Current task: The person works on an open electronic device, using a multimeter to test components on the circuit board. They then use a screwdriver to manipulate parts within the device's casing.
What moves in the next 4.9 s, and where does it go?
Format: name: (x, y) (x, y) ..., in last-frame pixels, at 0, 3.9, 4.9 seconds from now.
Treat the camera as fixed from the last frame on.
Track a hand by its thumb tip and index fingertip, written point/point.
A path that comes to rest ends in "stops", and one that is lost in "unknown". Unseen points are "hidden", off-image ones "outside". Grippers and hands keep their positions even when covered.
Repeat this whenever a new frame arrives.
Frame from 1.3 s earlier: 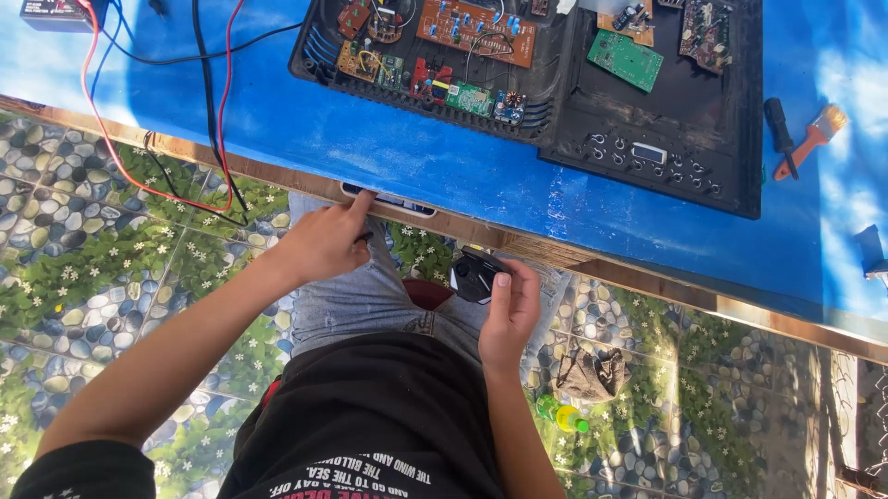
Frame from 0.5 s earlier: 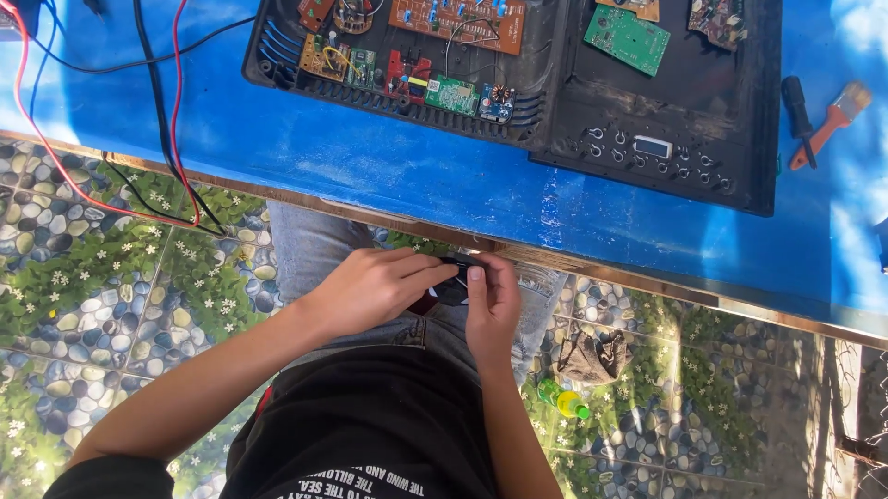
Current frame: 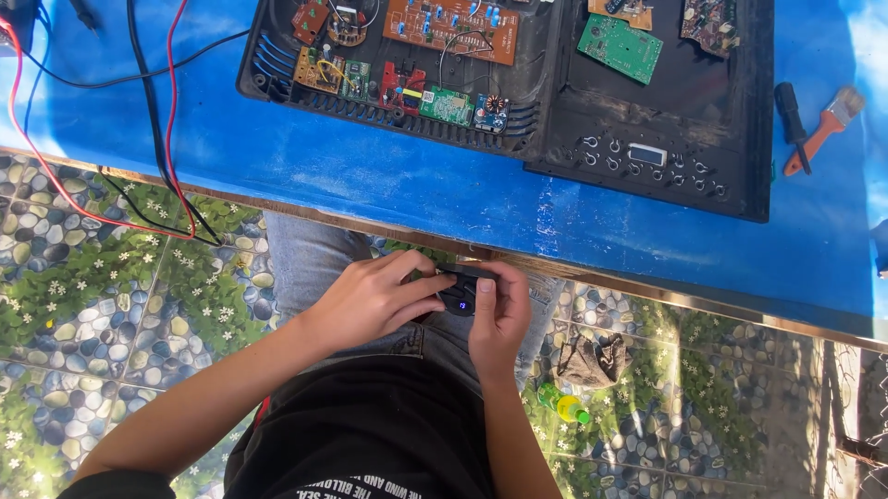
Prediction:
small black device with blue indicator light: (461, 290) (464, 285) (471, 266)

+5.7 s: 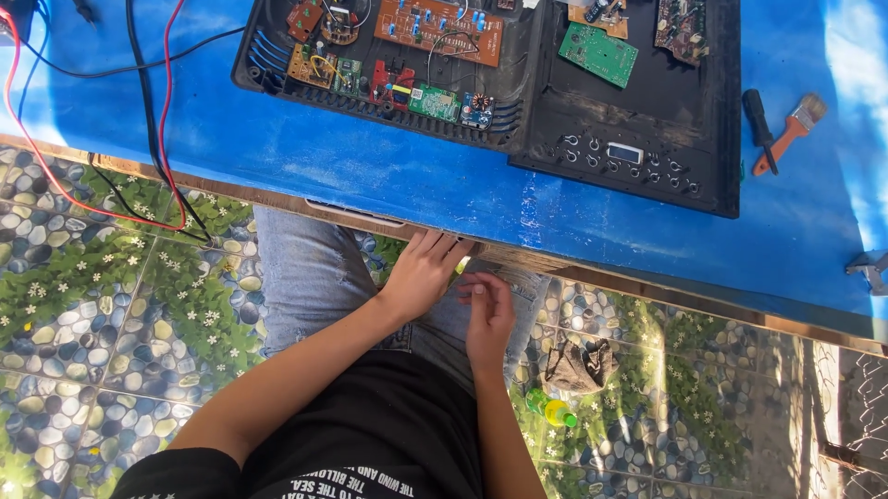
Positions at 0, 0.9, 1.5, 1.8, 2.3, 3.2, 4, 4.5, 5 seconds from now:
left hand: (454, 254)/(468, 246) (362, 234)/(324, 198) (368, 233)/(335, 215) (366, 233)/(338, 208) (359, 230)/(329, 195) (358, 227)/(328, 197) (349, 233)/(335, 199) (347, 225)/(341, 219) (345, 225)/(324, 234)
right hand: (481, 285)/(477, 273) (482, 284)/(476, 274) (481, 284)/(476, 273) (481, 283)/(475, 273) (481, 284)/(476, 274) (479, 286)/(472, 277) (451, 181)/(488, 131) (447, 194)/(488, 130) (449, 194)/(492, 127)

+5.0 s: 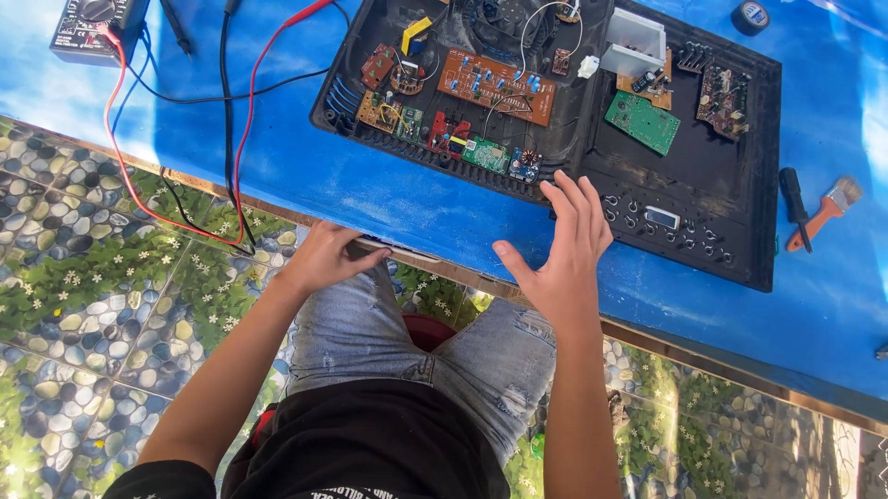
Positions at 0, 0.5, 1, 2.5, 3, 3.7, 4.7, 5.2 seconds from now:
left hand: (381, 254)/(359, 261) (378, 255)/(364, 254) (375, 260)/(367, 246) (377, 265)/(374, 236) (379, 266)/(375, 244) (380, 266)/(373, 247) (380, 266)/(373, 247) (381, 260)/(374, 240)

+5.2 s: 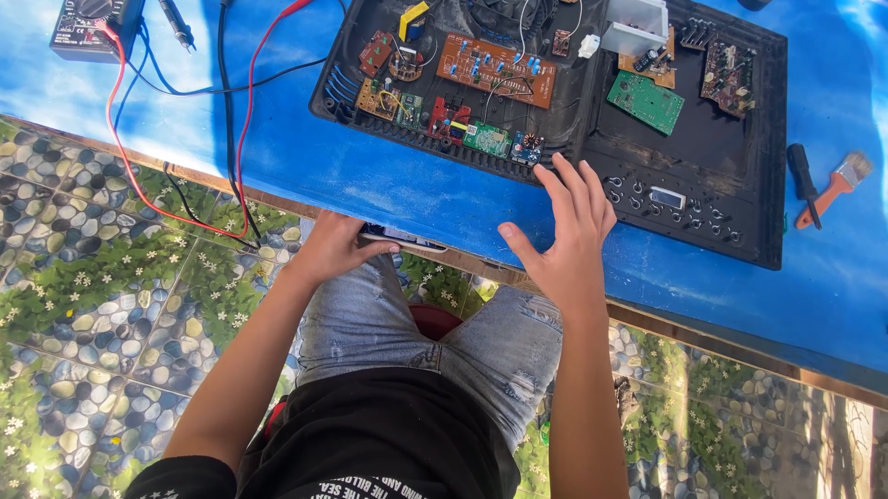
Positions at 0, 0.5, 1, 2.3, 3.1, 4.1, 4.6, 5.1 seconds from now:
left hand: (387, 249)/(379, 229) (387, 249)/(380, 224) (389, 247)/(373, 236) (378, 255)/(367, 247) (386, 249)/(369, 244) (392, 254)/(364, 250) (390, 254)/(371, 243) (390, 255)/(375, 241)

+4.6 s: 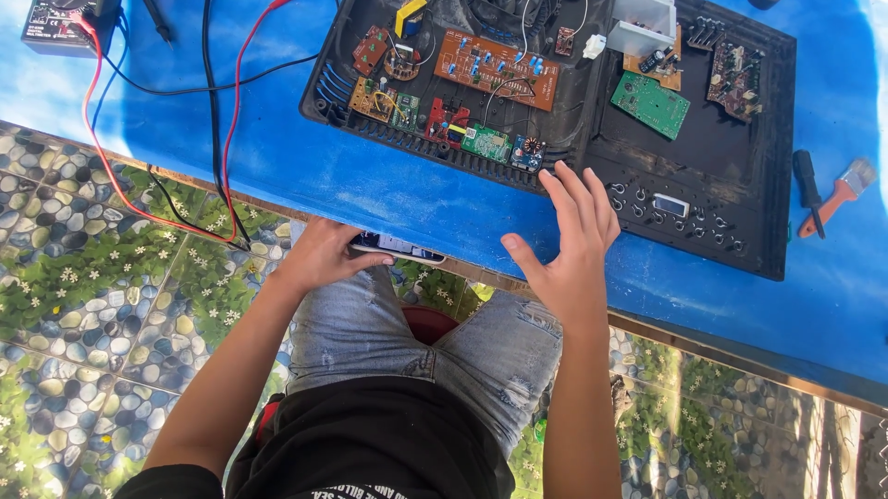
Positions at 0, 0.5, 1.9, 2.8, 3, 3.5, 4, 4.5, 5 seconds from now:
smartphone in light-colored case: (398, 247) (397, 245) (380, 239) hidden hidden hidden hidden hidden hidden
left hand: (384, 260)/(364, 248) (384, 261)/(368, 246) (379, 249)/(359, 250) (378, 277)/(372, 251) (393, 313)/(389, 290) outside (451, 74)/(453, 44) (450, 76)/(456, 59) (460, 77)/(452, 69)
right hand: (501, 235)/(539, 173) (500, 234)/(539, 173) (499, 234)/(537, 173) (533, 226)/(572, 159) (598, 156)/(624, 107) (623, 31)/(611, 33) (562, 70)/(551, 68) (568, 75)/(538, 89) (573, 76)/(539, 90)

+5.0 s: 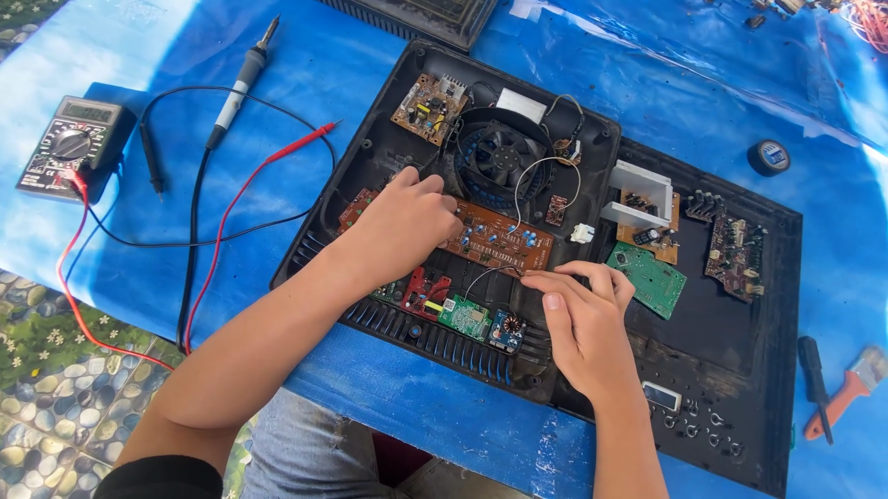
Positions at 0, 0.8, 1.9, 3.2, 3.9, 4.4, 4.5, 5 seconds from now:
left hand: (447, 241)/(440, 233) (422, 229)/(431, 245) (422, 239)/(439, 235) (427, 238)/(450, 229) (427, 239)/(441, 230) (442, 239)/(449, 227) (443, 234)/(451, 222) (428, 199)/(432, 195)
right hand: (555, 290)/(522, 285) (547, 294)/(518, 285) (558, 293)/(534, 282) (539, 325)/(509, 281) (552, 329)/(516, 283) (551, 332)/(515, 287) (553, 332)/(515, 287) (561, 342)/(522, 295)

